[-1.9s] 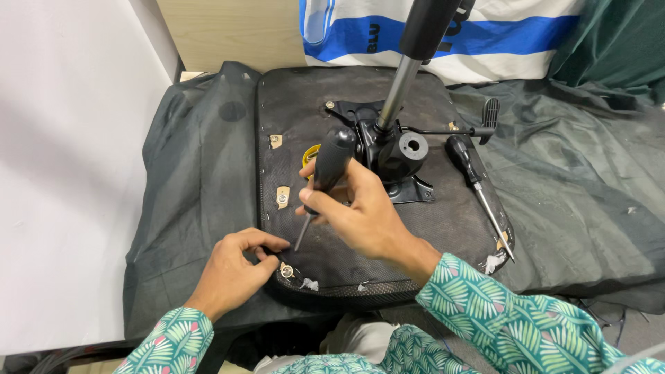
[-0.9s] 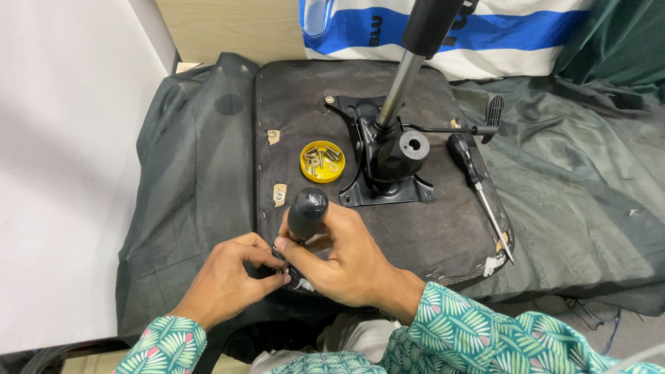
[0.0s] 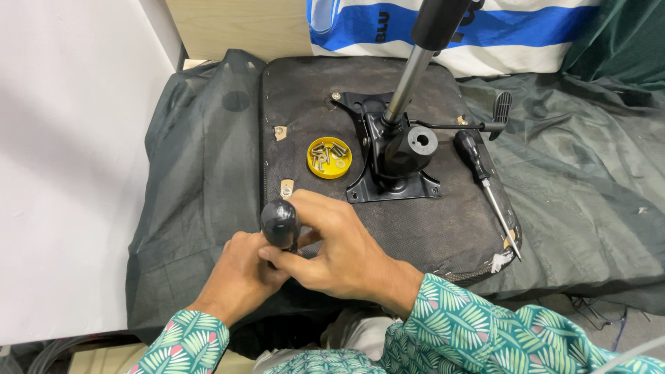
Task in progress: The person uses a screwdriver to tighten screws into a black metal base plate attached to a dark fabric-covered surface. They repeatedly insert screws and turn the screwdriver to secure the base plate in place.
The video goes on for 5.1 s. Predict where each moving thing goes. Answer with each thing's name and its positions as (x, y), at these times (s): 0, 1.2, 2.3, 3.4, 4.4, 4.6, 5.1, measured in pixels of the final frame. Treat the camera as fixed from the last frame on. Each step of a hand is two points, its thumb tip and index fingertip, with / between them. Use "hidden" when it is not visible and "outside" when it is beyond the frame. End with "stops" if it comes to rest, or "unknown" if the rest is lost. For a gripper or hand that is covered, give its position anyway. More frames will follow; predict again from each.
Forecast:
short black-handled screwdriver: (279, 230) (299, 243) (300, 233) (299, 233) (307, 218) (307, 216) (329, 185)
left hand: (286, 262)/(287, 248) (289, 271)/(281, 258) (296, 270)/(285, 258) (291, 271)/(285, 259) (289, 232)/(283, 229) (285, 221)/(274, 219) (286, 202)/(275, 196)
right hand: (266, 256)/(272, 233) (297, 264)/(299, 253) (297, 258)/(292, 248) (296, 253)/(285, 241) (298, 232)/(294, 218) (307, 232)/(304, 210) (321, 197)/(325, 167)

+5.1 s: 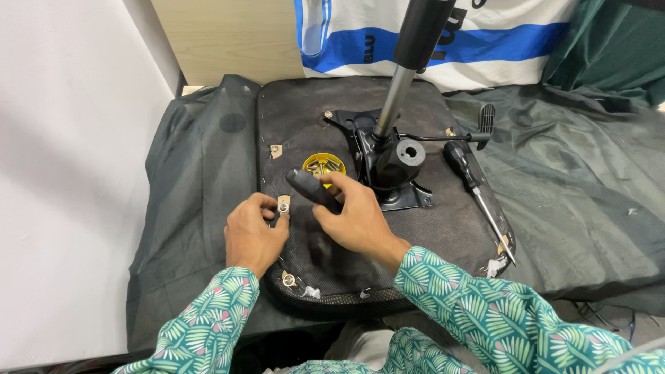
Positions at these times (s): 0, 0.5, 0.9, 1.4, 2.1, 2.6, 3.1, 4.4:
short black-handled screwdriver: (324, 197) (312, 140) (288, 148) (280, 143) (298, 164) (297, 152) (305, 206) (309, 130)
left hand: (284, 215)/(274, 210) (283, 209)/(279, 204) (287, 207)/(280, 208) (288, 206)/(280, 204) (284, 208)/(280, 201) (286, 209)/(282, 202) (287, 210)/(277, 206) (274, 172)/(266, 154)
right hand: (317, 208)/(320, 180) (292, 148)/(310, 139) (274, 162)/(288, 143) (271, 171)/(278, 149) (277, 184)/(286, 175) (275, 174)/(280, 162) (309, 220)/(311, 209) (302, 131)/(314, 127)

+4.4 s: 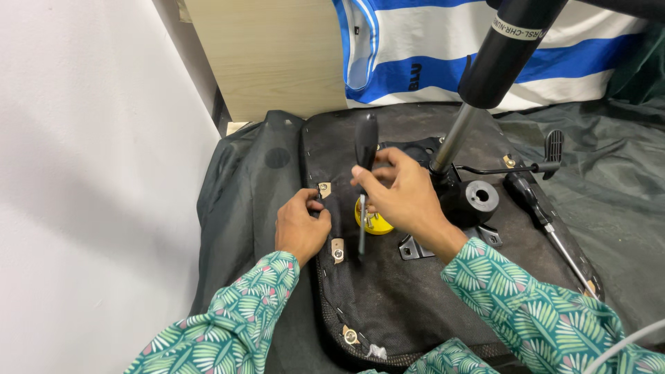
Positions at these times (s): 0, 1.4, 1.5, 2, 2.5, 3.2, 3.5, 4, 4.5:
short black-handled screwdriver: (364, 171) (345, 129) (345, 128) (331, 125) (332, 129) (334, 170) (330, 165) (330, 167) (327, 170)
left hand: (323, 212)/(314, 192) (327, 181)/(323, 182) (328, 181)/(323, 183) (327, 183)/(321, 181) (323, 184)/(321, 172) (324, 181)/(320, 178) (322, 181)/(324, 179) (326, 184)/(323, 181) (326, 187)/(326, 187)
right hand: (358, 174)/(367, 167) (332, 141)/(345, 130) (330, 142)/(344, 133) (317, 145)/(335, 131) (316, 147)/(322, 142) (326, 177)/(324, 176) (325, 178)/(331, 176) (329, 187)/(334, 178) (327, 193)/(336, 177)

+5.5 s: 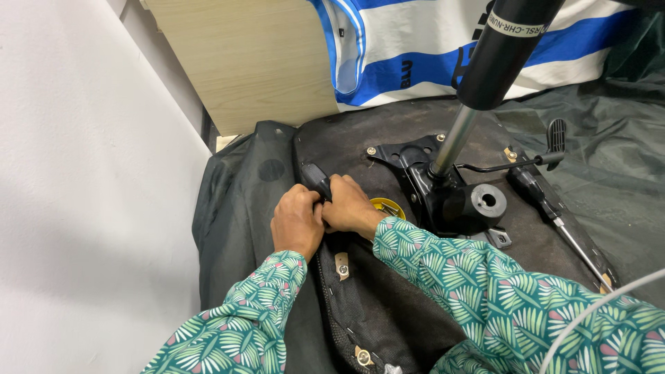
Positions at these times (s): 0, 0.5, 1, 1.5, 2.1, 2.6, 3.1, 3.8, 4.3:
short black-handled screwdriver: (321, 185) (322, 183) (339, 188) (366, 199) (368, 214) (356, 233) (367, 232) (370, 245) (375, 272)
left hand: (320, 203)/(318, 197) (319, 204)/(320, 200) (317, 212)/(322, 204) (326, 259)/(337, 257) (345, 277)/(340, 272) stops
right hand: (323, 209)/(330, 192) (325, 206)/(330, 191) (328, 202)/(323, 192) (353, 189)/(346, 178) (354, 223)/(351, 206) (332, 257)/(342, 243) (339, 256)/(347, 250) (368, 262)/(362, 241) (371, 288)/(372, 253)

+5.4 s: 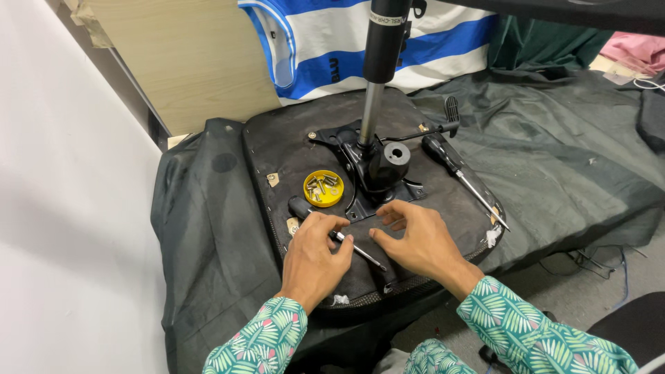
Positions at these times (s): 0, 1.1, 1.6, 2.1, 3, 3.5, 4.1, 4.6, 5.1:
long black-handled flathead screwdriver: (459, 173) (472, 189) (469, 195) (461, 175) (386, 177) (330, 189) (305, 189) (291, 175) (292, 164)
left hand: (351, 237)/(347, 223) (476, 234)/(463, 221) (495, 226)/(468, 213) (464, 225)/(458, 248) (332, 248)/(322, 252) (296, 242)/(291, 236) (294, 238)/(291, 234) stops
right hand: (372, 233)/(382, 214) (477, 210)/(483, 191) (472, 209)/(469, 206) (454, 193)/(450, 192) (366, 191)/(368, 187) (316, 205)/(321, 192) (293, 208)/(299, 195) (277, 191)/(289, 179) (275, 171)/(280, 163)

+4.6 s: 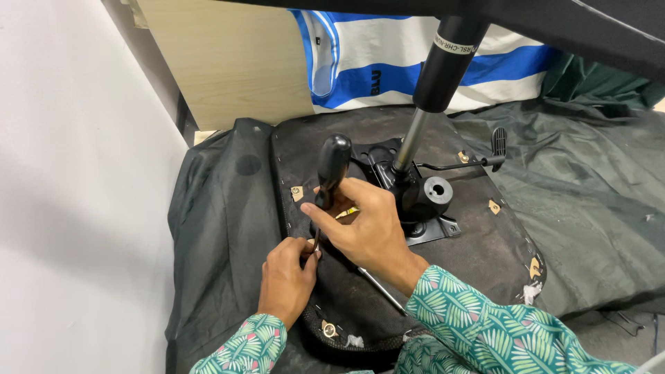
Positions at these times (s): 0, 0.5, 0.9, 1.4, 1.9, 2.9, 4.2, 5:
long black-handled flathead screwdriver: (325, 192) (328, 181) (332, 186) (334, 184) (319, 182) (324, 233) (323, 236) (333, 175)
right hand: (308, 209)/(322, 196) (309, 189)/(315, 179) (320, 196)/(313, 163) (306, 188)/(326, 176) (306, 190)/(305, 169) (326, 247)/(322, 241) (326, 253)/(317, 245) (304, 187)/(308, 175)

